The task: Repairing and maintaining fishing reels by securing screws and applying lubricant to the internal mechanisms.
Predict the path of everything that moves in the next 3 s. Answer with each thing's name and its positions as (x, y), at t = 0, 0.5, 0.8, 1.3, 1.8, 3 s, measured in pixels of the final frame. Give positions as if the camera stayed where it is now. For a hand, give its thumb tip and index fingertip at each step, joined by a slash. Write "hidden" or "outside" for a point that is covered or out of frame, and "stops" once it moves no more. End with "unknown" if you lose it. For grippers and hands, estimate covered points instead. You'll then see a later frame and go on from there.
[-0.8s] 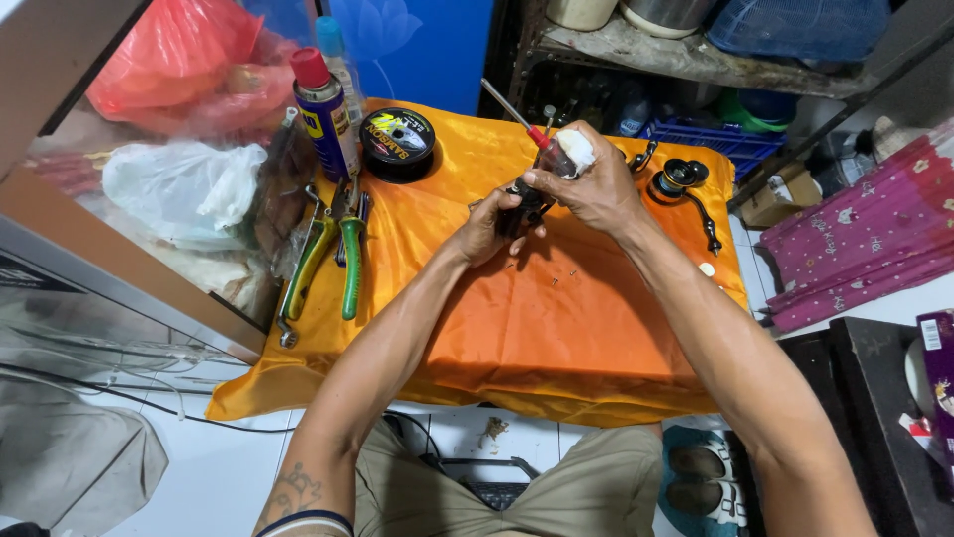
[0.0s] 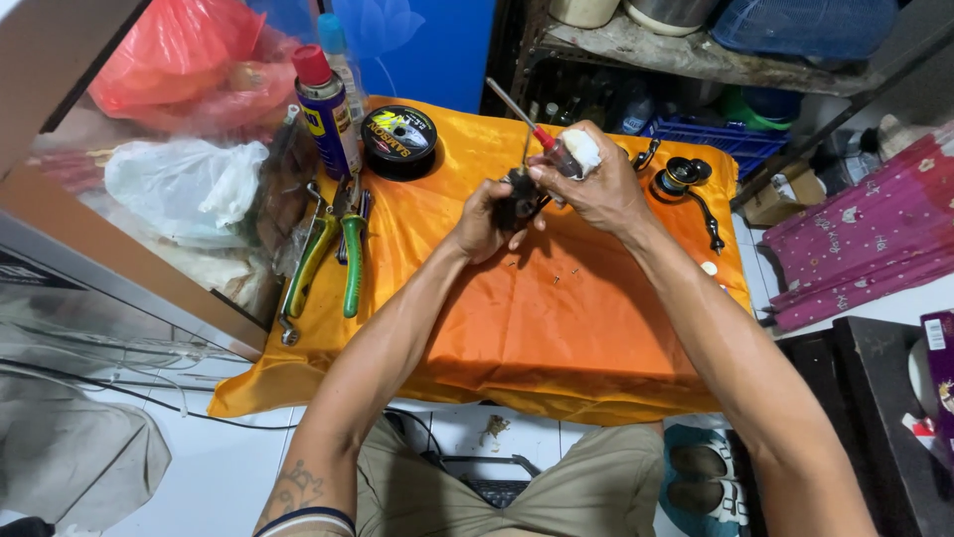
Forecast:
black fishing reel body: (517, 201) (490, 180) stops
oil bottle with red nozzle and white tissue: (568, 154) (608, 219) (606, 224) (583, 213) (580, 207) (569, 201)
left hand: (508, 181)/(544, 180) (471, 146)/(516, 155) (469, 147)/(520, 158) (465, 144)/(525, 167) (458, 147)/(517, 174) (451, 154)/(513, 175)
right hand: (527, 172)/(551, 151) (582, 227)/(589, 205) (583, 230)/(586, 218) (562, 221)/(564, 209) (567, 217)/(571, 206) (547, 207)/(584, 189)

